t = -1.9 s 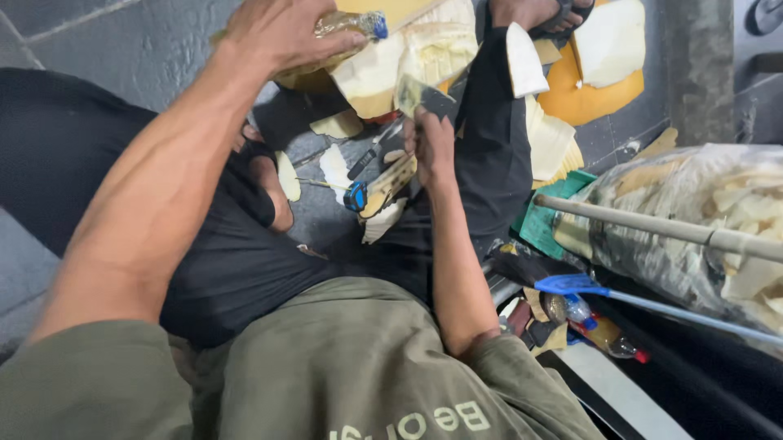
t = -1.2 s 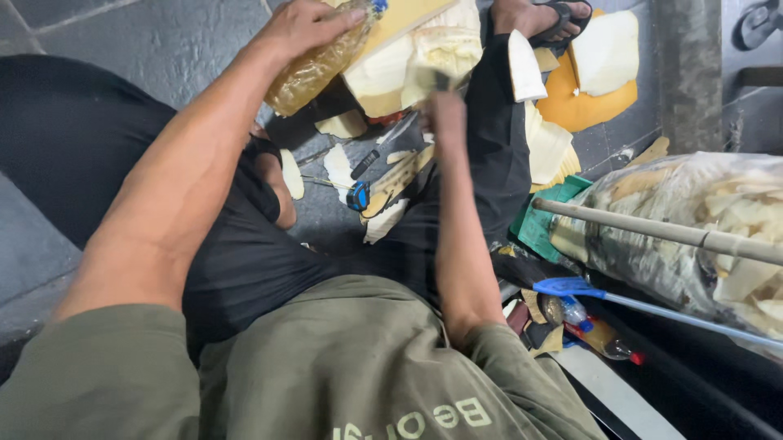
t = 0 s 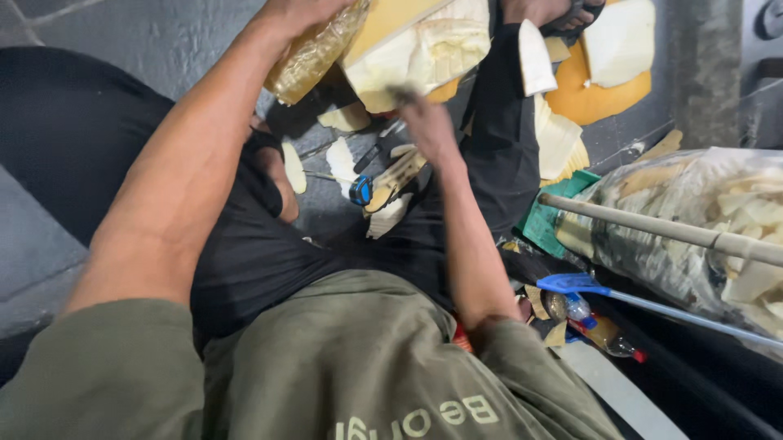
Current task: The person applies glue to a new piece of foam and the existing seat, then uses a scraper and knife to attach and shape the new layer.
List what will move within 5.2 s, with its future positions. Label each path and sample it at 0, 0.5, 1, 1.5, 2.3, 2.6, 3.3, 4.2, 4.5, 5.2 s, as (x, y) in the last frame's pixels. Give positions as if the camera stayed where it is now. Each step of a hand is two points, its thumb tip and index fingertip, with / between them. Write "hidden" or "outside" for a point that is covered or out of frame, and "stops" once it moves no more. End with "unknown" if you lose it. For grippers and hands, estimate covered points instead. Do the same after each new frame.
plastic glue bottle with blue cap: (311, 52) (310, 56) (310, 46) (312, 40) (319, 66) (306, 49) (313, 39) (306, 80) (327, 93) (328, 26)
dark glue-coated scraper: (405, 95) (426, 88) (465, 56) (462, 67) (435, 96) (430, 94) outside (400, 112) (403, 104) outside
right hand: (416, 114)/(410, 107) (422, 111)/(414, 110) (470, 67)/(469, 70) (475, 70)/(466, 63) (439, 107)/(428, 117) (432, 115)/(429, 131) (464, 7)/outside (402, 125)/(382, 128) (403, 123)/(387, 123) (489, 2)/(486, 8)

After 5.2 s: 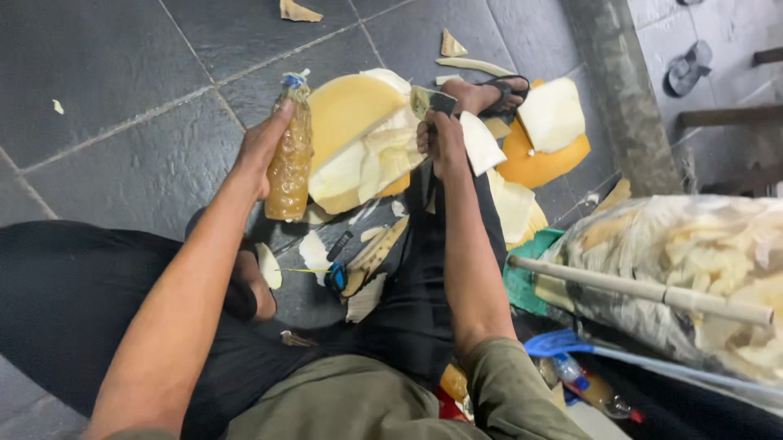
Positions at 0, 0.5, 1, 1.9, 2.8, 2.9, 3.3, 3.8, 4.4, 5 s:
plastic glue bottle with blue cap: (290, 152) (296, 156) (297, 159) (295, 156) (296, 157) (295, 158) (295, 157) (261, 193) (276, 172) (274, 179)
dark glue-coated scraper: (433, 103) (412, 83) (347, 91) (427, 81) (434, 89) (417, 88) (378, 124) (382, 180) (390, 132) (327, 132)
left hand: (297, 106)/(303, 121) (303, 111)/(308, 132) (303, 118)/(290, 147) (305, 117)/(301, 144) (308, 119)/(285, 149) (307, 117)/(285, 147) (303, 118)/(306, 138) (316, 198)/(283, 191) (290, 138)/(287, 146) (262, 137)/(281, 137)
right hand: (428, 114)/(427, 118) (404, 97)/(404, 105) (366, 98)/(371, 105) (430, 98)/(429, 108) (433, 105)/(434, 105) (411, 115)/(405, 105) (374, 148)/(375, 133) (379, 196)/(370, 204) (385, 148)/(381, 160) (337, 145)/(336, 135)

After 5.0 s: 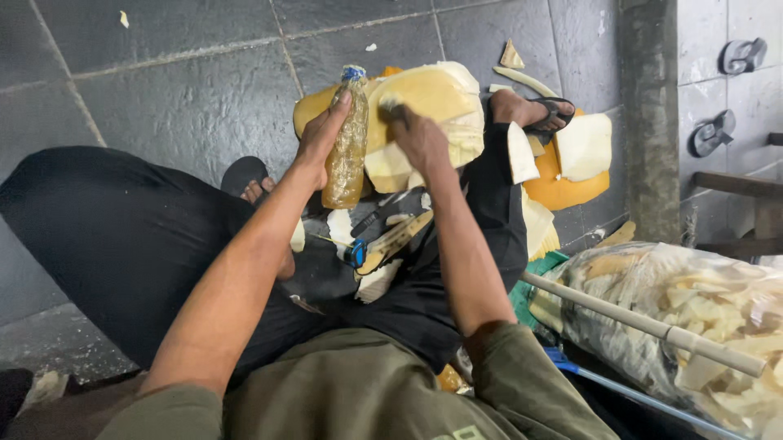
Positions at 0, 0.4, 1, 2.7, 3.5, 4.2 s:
plastic glue bottle with blue cap: (346, 143) (320, 154) (323, 170) (297, 44) (306, 59) (279, 123)
dark glue-coated scraper: (391, 111) (429, 179) (415, 175) (419, 66) (431, 111) (444, 136)
left hand: (355, 99)/(357, 105) (378, 172)/(348, 162) (372, 187)/(337, 169) outside (365, 34)/(342, 13) (341, 143)/(308, 115)
right hand: (399, 126)/(397, 117) (431, 197)/(415, 201) (402, 188)/(397, 195) (431, 89)/(430, 95) (428, 120)/(422, 119) (434, 157)/(433, 146)

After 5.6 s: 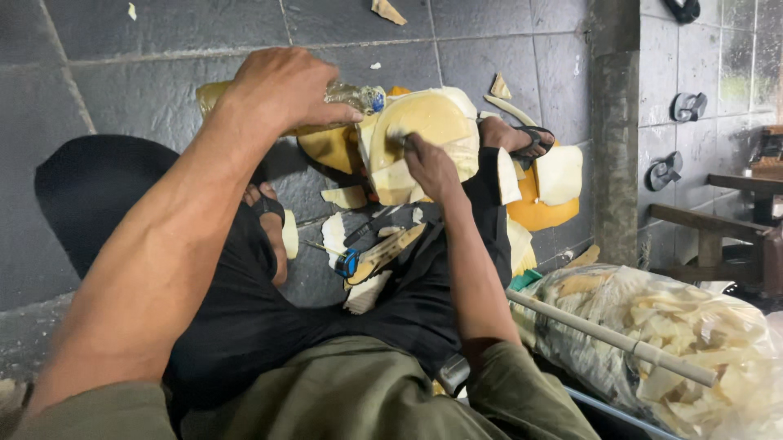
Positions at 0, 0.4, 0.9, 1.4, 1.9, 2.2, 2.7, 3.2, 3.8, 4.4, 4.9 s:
plastic glue bottle with blue cap: (291, 103) (291, 137) (297, 123) (303, 115) (295, 116) (332, 133) (267, 53) (256, 103) (249, 100) stops
dark glue-coated scraper: (401, 141) (409, 167) (437, 159) (409, 154) (427, 157) (430, 160) (480, 207) (463, 150) (468, 180) (408, 176) (443, 118)
half-round yellow foam piece: (418, 122) (418, 122) (418, 122) (410, 134) (395, 132) (395, 132) (395, 132) (395, 132) (395, 132) (390, 133) (406, 129)
left hand: (362, 121)/(322, 94) (359, 168)/(324, 148) (367, 138)/(333, 124) (371, 141)/(335, 121) (360, 149)/(327, 123) (386, 166)/(353, 135) (299, 39)/outside (277, 101)/(237, 67) (261, 114)/(232, 104) (345, 138)/(344, 138) (394, 115)/(391, 110)
right hand: (413, 154)/(411, 152) (429, 174)/(424, 193) (439, 172)/(430, 184) (421, 164)/(413, 165) (429, 176)/(432, 191) (431, 182)/(434, 195) (478, 219)/(474, 225) (467, 165)/(464, 169) (466, 194)/(462, 196) (411, 202)/(410, 186) (459, 167)/(444, 122)

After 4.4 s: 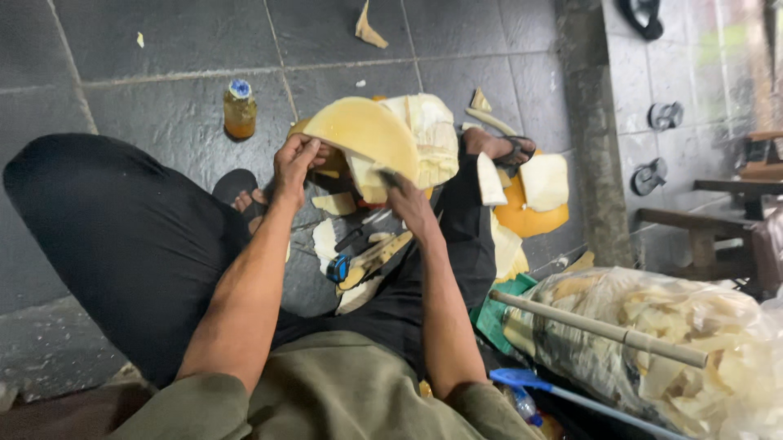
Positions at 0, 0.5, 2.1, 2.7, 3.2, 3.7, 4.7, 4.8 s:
dark glue-coated scraper: (388, 177) (407, 109) (445, 209) (330, 132) (240, 92) (244, 101) stops
half-round yellow foam piece: (365, 132) (374, 121) outside (40, 262) stops
left hand: (322, 135)/(322, 137) (359, 105)/(357, 101) outside (131, 295)/(138, 288) (141, 294)/(151, 291) (95, 328)/(67, 335) (68, 321)/(59, 329) (63, 323)/(47, 333)
right hand: (388, 197)/(388, 185) (418, 146)/(401, 105) (444, 222)/(438, 227) (327, 147)/(329, 148) (247, 122)/(233, 72) (334, 241)/(333, 215) (329, 256)/(322, 232) (329, 256)/(323, 233)

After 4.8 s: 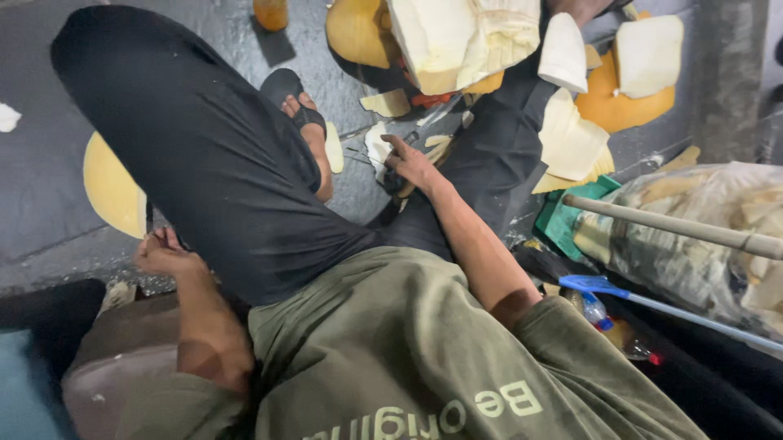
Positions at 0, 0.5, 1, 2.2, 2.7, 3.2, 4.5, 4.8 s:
half-round yellow foam piece: (113, 186) (113, 186) (113, 186) (95, 174) outside outside hidden hidden
left hand: (149, 239)/(138, 249) (110, 252)/(114, 248) (146, 225)/(57, 233) (100, 236)/(45, 262) outside outside (452, 131)/(445, 77) (454, 133)/(450, 81)
right hand: (383, 165)/(374, 139) (375, 152)/(371, 129) (387, 165)/(380, 143) (389, 167)/(380, 143) (395, 167)/(382, 143) (430, 129)/(412, 108) (540, 172)/(562, 166) (544, 160)/(557, 158)

